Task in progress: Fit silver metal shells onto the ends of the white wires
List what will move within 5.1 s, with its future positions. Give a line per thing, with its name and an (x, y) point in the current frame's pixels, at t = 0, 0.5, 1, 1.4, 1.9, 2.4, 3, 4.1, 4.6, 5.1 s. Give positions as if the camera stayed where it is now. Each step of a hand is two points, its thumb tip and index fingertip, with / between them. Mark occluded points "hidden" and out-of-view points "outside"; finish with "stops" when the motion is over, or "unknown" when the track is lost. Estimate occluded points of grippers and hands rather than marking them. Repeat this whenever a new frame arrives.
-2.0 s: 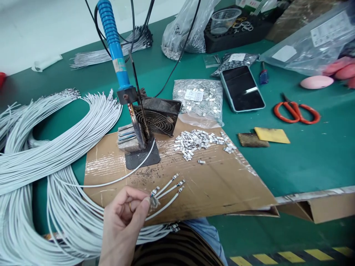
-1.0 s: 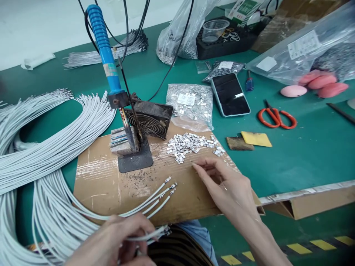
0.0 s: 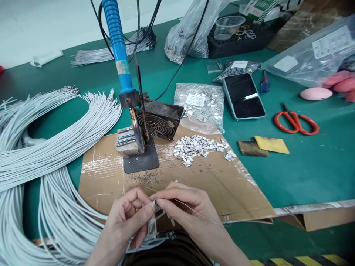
white wire: (141, 211) (143, 211) (146, 214) (145, 217) (145, 217) (143, 213) (145, 215) (136, 206) (138, 197) (138, 193)
small silver metal shell: (155, 201) (158, 205) (160, 204) (160, 204) (160, 204) (157, 201) (159, 204) (164, 193) (158, 191) (158, 191)
thin solder wire: (187, 205) (188, 208) (192, 208) (194, 210) (194, 210) (188, 209) (195, 210) (194, 201) (189, 196) (189, 192)
left hand: (156, 200)/(149, 215) (160, 202)/(151, 215) (157, 206)/(160, 217) (154, 206)/(159, 219) (155, 207)/(160, 217) (151, 204)/(157, 211) (153, 209)/(160, 211) (158, 194)/(152, 198) (158, 190)/(152, 197) (161, 191)/(152, 197)
right hand: (156, 199)/(149, 202) (159, 203)/(151, 206) (160, 200)/(158, 207) (162, 202)/(158, 209) (162, 202)/(159, 206) (159, 200)/(155, 208) (161, 202)/(158, 212) (165, 191)/(164, 197) (160, 191)/(157, 193) (159, 190)/(158, 195)

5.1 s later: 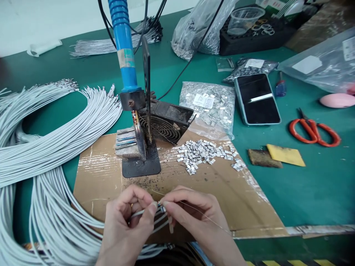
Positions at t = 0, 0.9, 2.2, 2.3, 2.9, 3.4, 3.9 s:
white wire: (138, 214) (138, 209) (132, 190) (131, 186) (127, 177) stops
small silver metal shell: (160, 205) (160, 196) (151, 179) (150, 175) (145, 167) stops
thin solder wire: (195, 209) (197, 204) (184, 202) (183, 197) (177, 187) (181, 186) (181, 186)
left hand: (162, 205)/(152, 210) (155, 198)/(151, 205) (150, 180)/(145, 186) (150, 177)/(144, 183) (146, 167)/(139, 173) (145, 164)/(139, 169) (145, 164)/(139, 170)
right hand: (160, 203)/(160, 209) (163, 194)/(160, 197) (168, 181)/(169, 193) (166, 178)/(169, 191) (161, 171)/(164, 185) (163, 169)/(166, 183) (163, 170)/(167, 183)

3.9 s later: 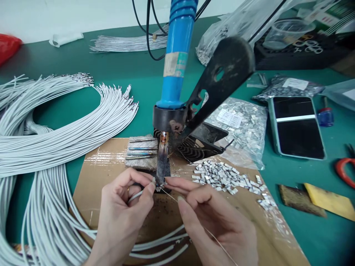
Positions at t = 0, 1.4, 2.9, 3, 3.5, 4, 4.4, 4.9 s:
thin solder wire: (205, 228) (207, 232) (215, 235) (215, 234) (214, 234) (212, 235) (213, 236) (210, 235)
left hand: (160, 186)/(151, 192) (157, 187)/(151, 193) (160, 191)/(153, 195) (160, 191)/(154, 196) (157, 192)/(153, 199) (155, 189)/(153, 199) (151, 190)/(155, 200) (154, 189)/(153, 197)

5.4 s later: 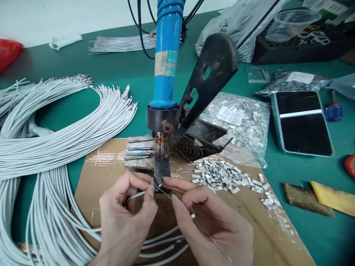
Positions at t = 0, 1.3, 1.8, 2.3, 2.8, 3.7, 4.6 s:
thin solder wire: (209, 235) (210, 238) (212, 239) (212, 239) (213, 240) (212, 241) (211, 242)
right hand: (173, 196)/(179, 216) (172, 194)/(178, 216) (172, 195)/(178, 215) (171, 195)/(176, 214) (171, 194)/(175, 212) (171, 195)/(173, 210) (170, 194)/(171, 208)

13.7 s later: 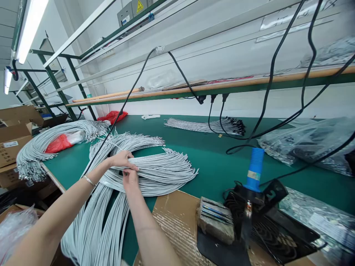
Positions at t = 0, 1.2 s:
bundle of white wires: (141, 164) (151, 147)
left hand: (136, 163)/(138, 159) (161, 149)/(164, 146)

